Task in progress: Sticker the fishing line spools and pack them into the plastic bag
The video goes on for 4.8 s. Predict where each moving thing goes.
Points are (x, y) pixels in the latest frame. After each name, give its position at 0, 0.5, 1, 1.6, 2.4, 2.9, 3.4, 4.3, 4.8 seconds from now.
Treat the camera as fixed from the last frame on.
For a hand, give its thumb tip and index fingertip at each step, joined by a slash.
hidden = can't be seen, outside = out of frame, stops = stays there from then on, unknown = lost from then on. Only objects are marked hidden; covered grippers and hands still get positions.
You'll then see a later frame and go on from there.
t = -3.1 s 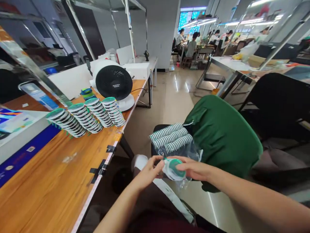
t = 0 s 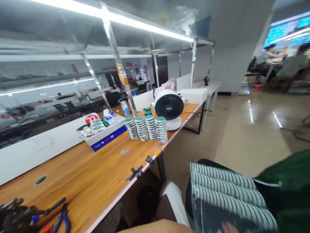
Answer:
stack of green-labelled spools: (161, 129) (161, 129) (159, 130) (158, 128) (127, 156) (128, 159) (132, 150) outside outside

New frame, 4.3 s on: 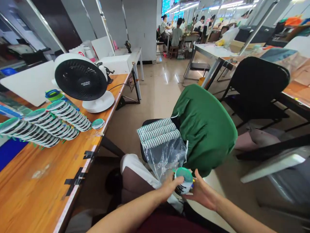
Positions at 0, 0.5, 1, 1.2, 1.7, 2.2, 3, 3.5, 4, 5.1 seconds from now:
clear plastic bag: (162, 148) (162, 148) (161, 141) (160, 140) (160, 141) (161, 146) (161, 146) (159, 145) (161, 146) (147, 157)
stack of green-labelled spools: (183, 181) (171, 158) (170, 143) (170, 137) (173, 134) (174, 133) (177, 134) (174, 132) (175, 133) (157, 154)
left hand: (181, 176)/(182, 173) (172, 176)/(163, 156) (166, 154)/(167, 150) (162, 150)/(163, 145) (161, 154)/(161, 152) (161, 171)/(167, 169) (155, 176)/(163, 171) (156, 174)/(162, 169) (160, 180)/(165, 174) (89, 148)/(95, 151)
right hand: (191, 169)/(179, 176) (168, 154)/(164, 152) unknown

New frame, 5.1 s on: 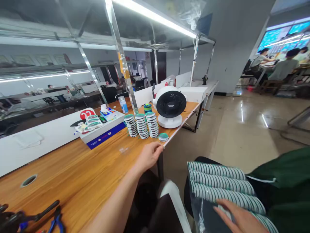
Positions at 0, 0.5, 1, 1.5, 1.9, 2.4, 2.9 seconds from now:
stack of green-labelled spools: (152, 124) (151, 124) (152, 116) (137, 144) (136, 148) stops
left hand: (163, 148)/(164, 153) (142, 121)/(149, 116) (148, 112)/(153, 108) (136, 135)/(133, 138) (141, 132)/(141, 130) (141, 129)/(143, 137) (148, 133)/(146, 140)

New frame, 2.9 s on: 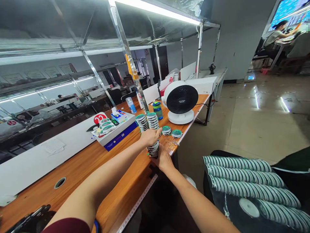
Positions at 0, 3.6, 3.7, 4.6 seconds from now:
clear plastic bag: (252, 197) (260, 182) (262, 183) (263, 192)
stack of green-labelled spools: (154, 148) (257, 208) (257, 208) hidden
left hand: (163, 130)/(161, 137) (242, 189)/(248, 194) (241, 193)/(244, 195) (232, 232)/(239, 232)
right hand: (152, 157)/(155, 144) (259, 216)/(263, 199) (253, 215)/(261, 200) unknown

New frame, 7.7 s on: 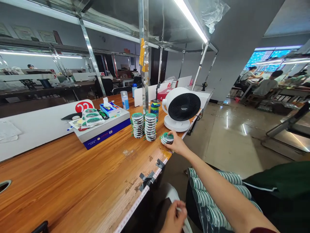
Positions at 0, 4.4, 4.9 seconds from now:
clear plastic bag: (220, 201) hidden (245, 206)

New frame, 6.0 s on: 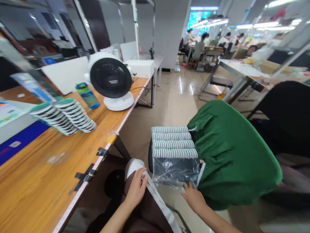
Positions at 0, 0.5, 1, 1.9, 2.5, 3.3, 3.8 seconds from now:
stack of green-labelled spools: (77, 115) (77, 115) (82, 124) (74, 165) (73, 173) (71, 167) (123, 150)
left hand: (148, 177)/(149, 170) outside/(39, 218) (73, 114)/(77, 106) (72, 173)/(68, 150) (84, 145)/(90, 145) (53, 161)/(68, 165) (124, 145)/(133, 145)
right hand: (187, 194)/(187, 187) (128, 175)/(126, 166) (78, 139)/(89, 118) (73, 181)/(74, 165) (75, 184)/(79, 159) (72, 182)/(78, 161) (130, 158)/(127, 145)

